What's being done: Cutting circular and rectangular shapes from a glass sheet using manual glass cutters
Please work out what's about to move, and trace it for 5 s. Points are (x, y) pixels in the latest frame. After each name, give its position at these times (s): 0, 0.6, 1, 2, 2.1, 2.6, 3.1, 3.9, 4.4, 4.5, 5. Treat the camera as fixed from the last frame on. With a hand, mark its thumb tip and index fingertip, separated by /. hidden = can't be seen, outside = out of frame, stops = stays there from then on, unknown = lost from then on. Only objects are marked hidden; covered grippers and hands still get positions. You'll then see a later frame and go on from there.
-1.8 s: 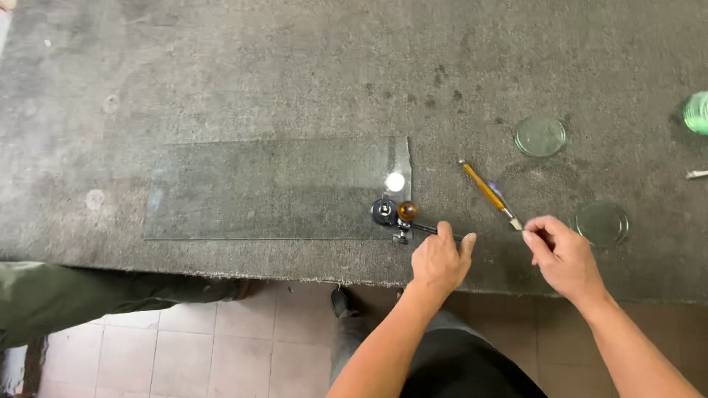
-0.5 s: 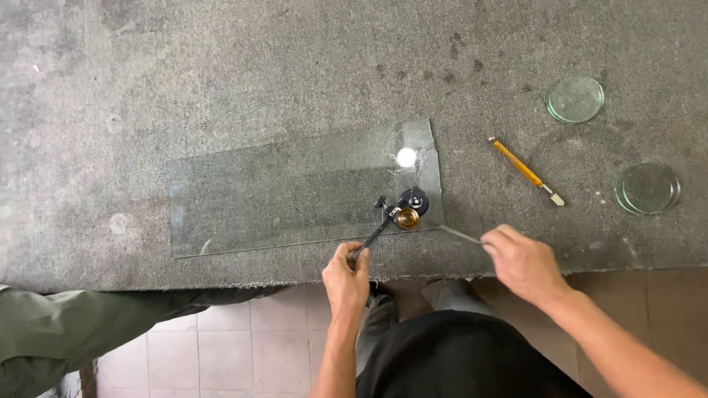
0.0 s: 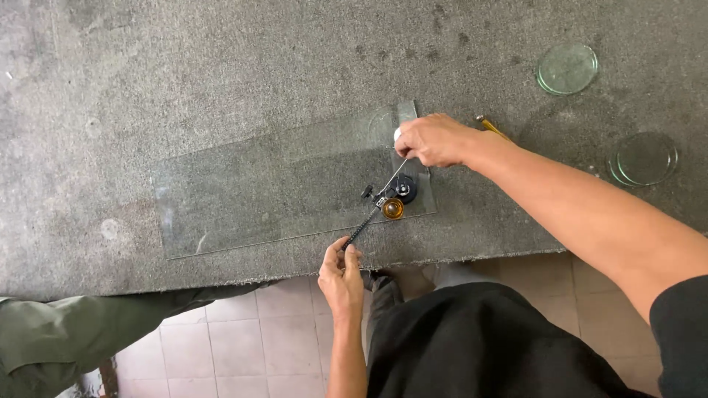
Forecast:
black circle cutter with amber knob: (392, 199) (389, 197) (397, 203) (423, 182) (423, 178) (427, 179) (427, 201) (363, 204) (377, 205) stops
thin oil applicator with purple tip: (395, 175) (488, 143) (562, 102) (564, 94) stops
left hand: (349, 248)/(347, 239) (346, 249)/(348, 243) (395, 266)/(393, 271) (334, 188)/(276, 165) (324, 173)/(275, 165) (318, 168)/(272, 159) (317, 167)/(270, 160) (262, 168)/(223, 164) stops
right hand: (406, 160)/(408, 158) (512, 161)/(512, 166) (567, 126)/(573, 118) (486, 166)/(484, 165) (481, 158)/(480, 154) (470, 161)/(475, 166) (470, 213)/(475, 220) (374, 223)/(364, 191) (391, 227)/(346, 203) stops

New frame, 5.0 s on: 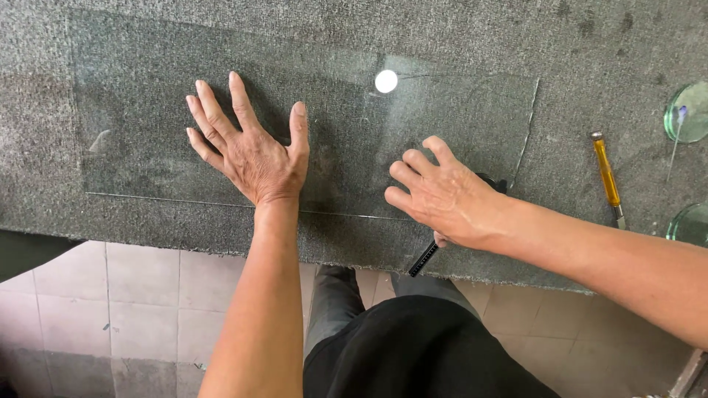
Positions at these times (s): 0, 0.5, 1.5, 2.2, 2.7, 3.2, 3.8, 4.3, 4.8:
black circle cutter with amber knob: (457, 216) (457, 214) (506, 189) (491, 197) (499, 195) (583, 22) outside stops
yellow pen-style glass cutter: (608, 179) (608, 179) (608, 179) (608, 179) (608, 179) (609, 181) (527, 223) (517, 227) (557, 258)
left hand: (299, 103)/(232, 76) (298, 103)/(233, 77) (307, 99)/(236, 69) (476, 228)/(485, 168) (488, 198)/(486, 177) (561, 47)/(554, 16) outside (324, 95)/(269, 62) (243, 74)/(175, 46)
right hand: (447, 233)/(407, 190) (444, 241)/(405, 191) (536, 185)/(594, 170) (478, 201)/(491, 180) (493, 196)/(498, 194) (602, 202)/(626, 192) (537, 241)/(542, 231) (525, 249)/(527, 241) (552, 277)/(554, 273)

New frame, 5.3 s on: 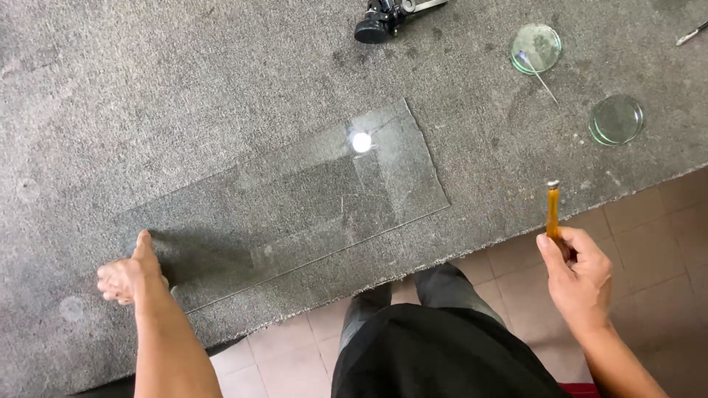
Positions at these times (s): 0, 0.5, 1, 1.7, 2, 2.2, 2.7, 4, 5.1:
long rectangular glass sheet: (285, 212) (323, 196) stops
yellow pen-style glass cutter: (553, 223) (574, 223) (570, 203) (510, 213) (481, 212) (475, 208) (539, 168) (598, 180) (482, 106)
left hand: (145, 237)/(107, 274) (262, 194)/(218, 201) (317, 169)/(276, 171) (319, 169)/(279, 170) (335, 175)/(293, 171) (333, 175)/(295, 170) (336, 174)/(297, 168) (340, 170)/(299, 166) (336, 172)/(293, 163)
right hand: (543, 240)/(545, 240) (546, 210)/(545, 205) (544, 187)/(543, 182) (524, 205)/(508, 171) (497, 209)/(483, 171) (487, 204)/(476, 166) (542, 158)/(533, 145) (566, 170)/(566, 180) (442, 98)/(444, 96)

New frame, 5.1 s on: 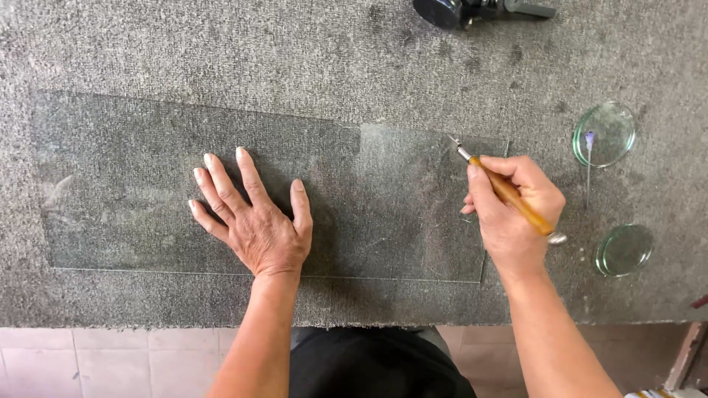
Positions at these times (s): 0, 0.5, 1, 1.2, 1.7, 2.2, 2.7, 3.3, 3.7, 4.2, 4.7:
yellow pen-style glass cutter: (509, 191) (491, 187) (487, 189) (483, 190) (487, 209) (482, 245) (470, 262) (467, 330) (450, 329) (468, 362) (510, 317)
left hand: (297, 183)/(239, 151) (296, 183)/(238, 151) (296, 183)/(237, 150) (296, 183)/(236, 150) (295, 183)/(237, 151) (295, 182)/(236, 151) (295, 182)/(236, 151) (295, 183)/(237, 154) (294, 179)/(238, 152) (297, 192)/(240, 165) (343, 273)/(343, 272)
right hand: (473, 167)/(477, 165) (465, 157)/(470, 163) (467, 159)/(469, 168) (463, 162)/(467, 172) (466, 182)/(470, 194) (461, 215)/(465, 228) (453, 232)/(454, 249) (446, 295)/(450, 310) (436, 296)/(442, 314) (444, 336)/(446, 331) (514, 333)/(502, 323)

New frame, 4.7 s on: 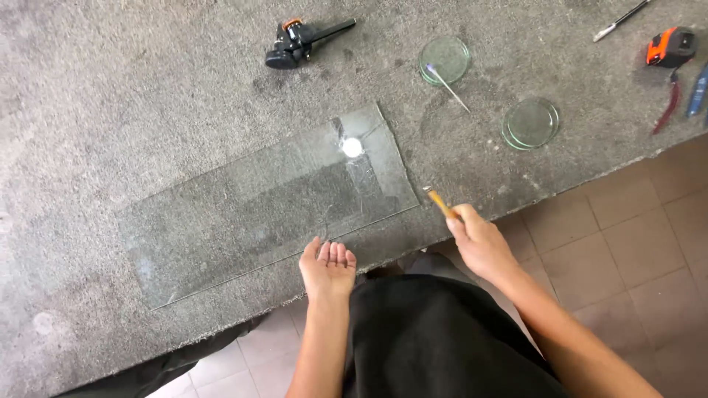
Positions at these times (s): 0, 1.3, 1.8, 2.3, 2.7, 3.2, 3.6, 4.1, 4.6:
long rectangular glass sheet: (269, 206) (269, 210) (271, 207) (271, 216) (278, 213) (278, 212) (282, 220) (250, 227) (241, 215)
yellow pen-style glass cutter: (447, 211) (402, 223) (400, 223) (395, 209) (393, 194) (392, 179) (384, 157) (378, 143) (447, 136)
left hand: (316, 239)/(328, 245) (311, 221)/(314, 222) (310, 220)/(314, 222) (307, 238)/(312, 239) (313, 248)/(311, 248) (310, 249)/(314, 251) (313, 257)/(316, 257) (313, 257)/(316, 255) (312, 228)/(317, 227)
right hand: (451, 220)/(450, 221) (400, 223)/(404, 236) (398, 226)/(402, 236) (399, 211)/(388, 212) (402, 197)/(388, 200) (400, 181)/(386, 182) (389, 160)/(374, 160) (383, 145)/(369, 148) (455, 151)/(451, 146)

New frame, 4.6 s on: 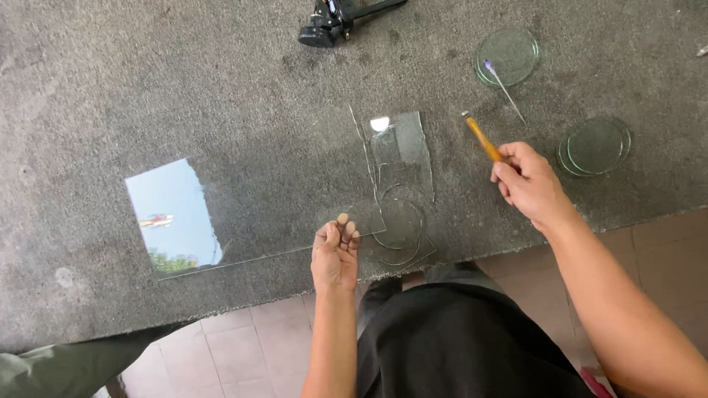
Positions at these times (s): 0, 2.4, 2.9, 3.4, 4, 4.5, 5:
long rectangular glass sheet: (257, 199) (201, 198) stops
yellow pen-style glass cutter: (490, 148) hidden (589, 320) (595, 308) (559, 255) (603, 223) (581, 186)
round glass disc: (396, 224) hidden (458, 227) (485, 199) stops
small glass offcut with curved notch: (400, 153) (400, 153) (400, 153) (387, 161) (397, 148) (402, 151) (392, 202)
left hand: (328, 225)/(333, 225) outside (460, 246)/(451, 240) (379, 153)/(352, 149) (389, 139)/(349, 140) (387, 137)/(347, 141) (375, 183)/(366, 180)

